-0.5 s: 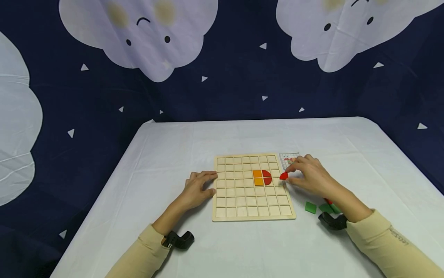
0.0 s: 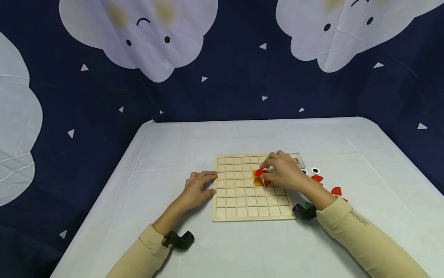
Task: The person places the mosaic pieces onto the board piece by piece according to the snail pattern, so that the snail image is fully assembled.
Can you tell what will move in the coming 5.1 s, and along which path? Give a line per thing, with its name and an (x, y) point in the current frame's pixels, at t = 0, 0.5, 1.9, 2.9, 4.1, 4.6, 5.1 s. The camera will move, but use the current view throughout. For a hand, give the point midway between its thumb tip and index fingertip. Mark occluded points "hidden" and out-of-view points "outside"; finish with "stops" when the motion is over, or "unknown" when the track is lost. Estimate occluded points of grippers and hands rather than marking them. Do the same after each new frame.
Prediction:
red quarter-circle tile: (259, 173) (248, 171) stops
red quarter-circle tile: (318, 186) (318, 186) (318, 186) (318, 186) (318, 187) (315, 189) (306, 191)
right hand: (261, 174) (250, 173) (251, 174) (295, 171) (323, 187) (320, 192) (312, 195)

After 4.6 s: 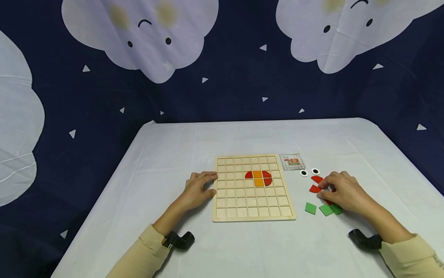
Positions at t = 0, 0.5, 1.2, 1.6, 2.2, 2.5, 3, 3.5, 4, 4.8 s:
red quarter-circle tile: (315, 189) (306, 192) (306, 193) (300, 190) (264, 181) (252, 181) (249, 182) stops
right hand: (320, 193) (313, 196) (311, 195) (304, 192) (268, 183) (257, 184) (253, 185) (253, 184) (253, 184) (290, 177)

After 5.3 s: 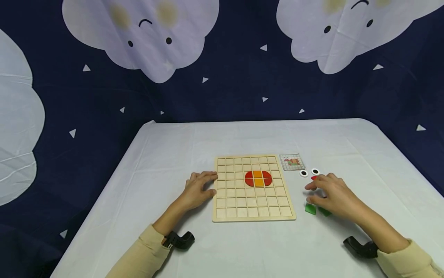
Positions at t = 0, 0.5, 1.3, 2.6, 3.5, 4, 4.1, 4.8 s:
green square tile: (311, 208) (310, 208) (309, 205) (262, 189) stops
right hand: (308, 195) (311, 207) (310, 206) (263, 191) (262, 193) (274, 189) (280, 188) (322, 187)

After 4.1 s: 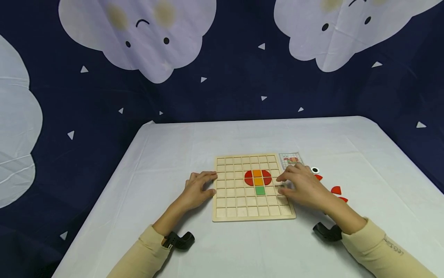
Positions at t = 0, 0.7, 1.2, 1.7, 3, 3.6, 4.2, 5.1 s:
red quarter-circle tile: (336, 191) (336, 191) (336, 191) (335, 190) (305, 182) (274, 186) (269, 189) (270, 191)
right hand: (279, 187) (321, 186) (343, 189) (342, 189) (305, 184) (275, 187) (269, 190) (277, 187)

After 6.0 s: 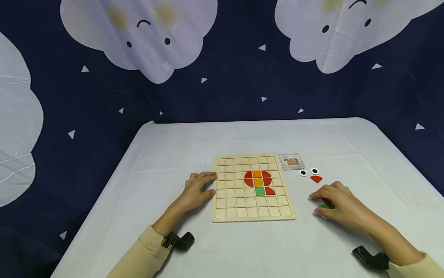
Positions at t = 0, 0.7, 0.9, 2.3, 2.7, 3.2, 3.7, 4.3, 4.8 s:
green square tile: (325, 206) (325, 209) (326, 210) (261, 189) (252, 190) stops
right hand: (314, 205) (323, 210) (325, 211) (261, 191) (251, 191) (248, 194) (249, 194) (268, 188) (300, 187)

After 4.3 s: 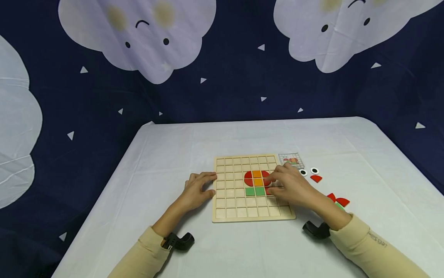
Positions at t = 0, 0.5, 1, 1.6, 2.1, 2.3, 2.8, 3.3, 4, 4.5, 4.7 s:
red quarter-circle tile: (316, 178) (316, 178) (316, 178) (315, 179) (309, 179) (307, 178) (304, 181) (300, 184) (288, 185) (250, 187) (244, 190)
right hand: (268, 189) (300, 187) (324, 188) (323, 183) (315, 183) (312, 179) (309, 184) (304, 187) (292, 188) (254, 190) (248, 192)

